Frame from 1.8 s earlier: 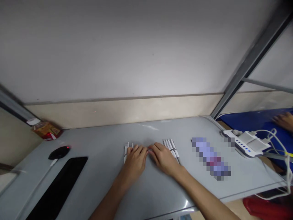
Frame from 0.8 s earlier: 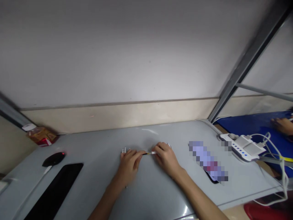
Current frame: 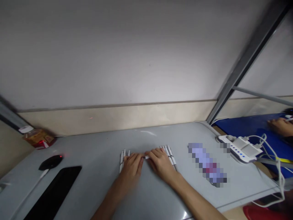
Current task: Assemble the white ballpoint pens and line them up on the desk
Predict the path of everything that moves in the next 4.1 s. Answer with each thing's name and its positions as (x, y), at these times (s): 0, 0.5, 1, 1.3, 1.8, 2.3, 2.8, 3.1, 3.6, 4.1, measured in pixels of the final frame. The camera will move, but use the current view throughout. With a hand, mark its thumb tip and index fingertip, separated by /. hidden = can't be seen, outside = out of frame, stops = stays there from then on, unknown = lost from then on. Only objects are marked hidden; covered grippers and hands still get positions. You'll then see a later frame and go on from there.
white ballpoint pen with gray grip: (146, 157) (146, 157) (146, 160) (145, 158) (146, 159) (144, 155) (145, 157) (144, 158) (149, 153) (163, 157)
left hand: (143, 159)/(146, 159) (142, 159)/(145, 158) (143, 160)/(145, 162) (143, 160)/(145, 160) (143, 161)/(146, 161) (139, 158)/(141, 160) (138, 158)/(141, 162) (135, 159)/(139, 163) (138, 160)/(142, 158) (133, 155)/(135, 156)
right hand: (149, 158)/(146, 156) (149, 160)/(146, 158) (149, 161)/(147, 160) (148, 159)/(146, 157) (150, 161)/(149, 158) (153, 157)/(150, 155) (151, 158)/(150, 156) (152, 155)/(155, 165) (155, 149)/(154, 150) (161, 143)/(159, 137)

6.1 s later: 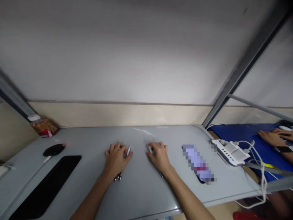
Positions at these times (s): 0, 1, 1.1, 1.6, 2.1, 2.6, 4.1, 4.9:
white ballpoint pen with gray grip: (152, 154) hidden hidden (156, 165) stops
white ballpoint pen with gray grip: (126, 158) (137, 154) (138, 153) (139, 149) stops
left hand: (132, 152)/(126, 155) (138, 155)/(139, 155) (139, 157)/(139, 156) (133, 151)/(135, 153) (133, 153)/(135, 154) (133, 151)/(134, 155) (135, 153)/(137, 153) (135, 152)/(136, 155)
right hand: (149, 152)/(148, 146) (143, 157)/(140, 145) (143, 156)/(140, 147) (149, 146)/(148, 153) (149, 147)/(149, 159) (147, 153)/(144, 147) (149, 150)/(147, 153) (149, 152)/(146, 151)

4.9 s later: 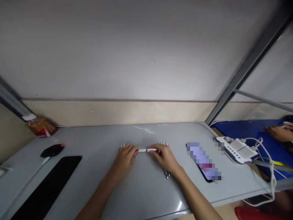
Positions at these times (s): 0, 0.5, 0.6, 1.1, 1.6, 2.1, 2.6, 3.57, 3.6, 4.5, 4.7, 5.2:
white ballpoint pen with gray grip: (143, 150) (142, 150) (143, 150) (145, 147) (143, 147) (143, 151) (141, 150) (141, 150) (142, 150) (141, 152) (144, 149) (170, 150)
left hand: (138, 152)/(139, 155) (138, 152)/(138, 155) (138, 152)/(138, 155) (134, 151)/(140, 148) (135, 151)/(140, 149) (138, 153)/(140, 154) (136, 151)/(138, 154) (137, 151)/(139, 154) (137, 151)/(139, 154) (134, 152)/(137, 156) (137, 152)/(139, 152) (124, 151)/(125, 147)
right hand: (152, 151)/(149, 150) (153, 151)/(150, 147) (154, 151)/(150, 147) (160, 146)/(154, 144) (157, 148)/(152, 145) (152, 150)/(150, 150) (152, 150)/(152, 154) (152, 153)/(151, 146) (152, 152)/(151, 148) (151, 150)/(153, 159) (155, 144)/(155, 154) (169, 135)/(166, 134)

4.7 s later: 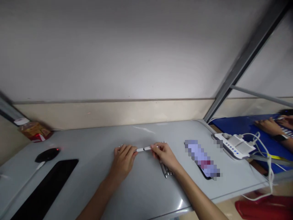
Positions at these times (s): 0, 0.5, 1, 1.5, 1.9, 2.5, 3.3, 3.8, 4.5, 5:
white ballpoint pen with gray grip: (141, 149) (169, 151) (170, 154) (163, 157) (155, 170) (160, 174) (163, 173) (163, 186) stops
white ballpoint pen with gray grip: hidden (122, 164) (122, 164) (122, 164) (122, 164) (124, 163) (125, 161) (127, 161) (142, 160) (140, 160)
left hand: (135, 153)/(137, 153) (121, 152)/(123, 149) (123, 153)/(126, 150) (126, 153)/(128, 149) (129, 154)/(131, 150) (126, 153)/(125, 149) (128, 155)/(125, 156) (130, 156)/(125, 158) (138, 156)/(139, 159) (136, 155)/(138, 156)
right hand: (152, 144)/(153, 154) (167, 134)/(164, 133) (168, 134)/(164, 133) (161, 138)/(157, 135) (152, 149)/(152, 145) (151, 153)/(153, 147) (153, 153)/(153, 150) (160, 141)/(157, 142) (150, 151)/(149, 152) (150, 151)/(151, 161)

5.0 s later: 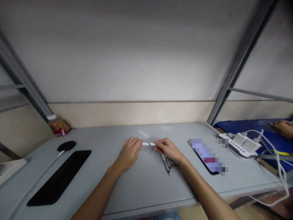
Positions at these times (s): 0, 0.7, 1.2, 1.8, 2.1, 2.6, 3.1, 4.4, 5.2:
left hand: (142, 145)/(144, 148) (138, 145)/(139, 152) (141, 146)/(142, 147) (141, 145)/(142, 148) (141, 145)/(141, 149) (139, 145)/(143, 144) (141, 146)/(145, 144) (142, 146)/(143, 150) (140, 144)/(140, 142)
right hand: (154, 142)/(155, 152) (153, 146)/(150, 147) (154, 144)/(153, 142) (154, 145)/(152, 142) (156, 146)/(154, 145) (162, 142)/(157, 141) (158, 144)/(153, 142) (153, 146)/(152, 145) (156, 141)/(156, 147)

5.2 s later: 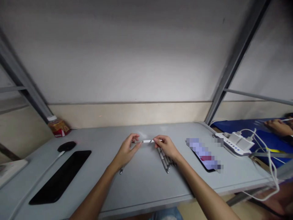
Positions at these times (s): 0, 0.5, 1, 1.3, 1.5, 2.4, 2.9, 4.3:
white ballpoint pen with gray grip: (146, 141) (146, 141) (146, 141) (146, 140) (156, 139) (168, 140) (167, 141) (159, 155)
white ballpoint pen with gray grip: (122, 170) (122, 170) (122, 170) (122, 170) (122, 170) (125, 159) (127, 158) (127, 157)
left hand: (139, 143)/(139, 141) (137, 139)/(137, 145) (137, 140)/(136, 143) (138, 139)/(138, 139) (135, 137)/(136, 137) (130, 145)/(128, 144) (132, 146)/(129, 145) (132, 148)/(131, 145)
right hand: (155, 139)/(155, 146) (154, 140)/(152, 141) (154, 140)/(155, 148) (155, 138)/(154, 145) (163, 133)/(161, 133) (168, 129)/(167, 126) (167, 129)/(166, 128) (154, 148)/(152, 142)

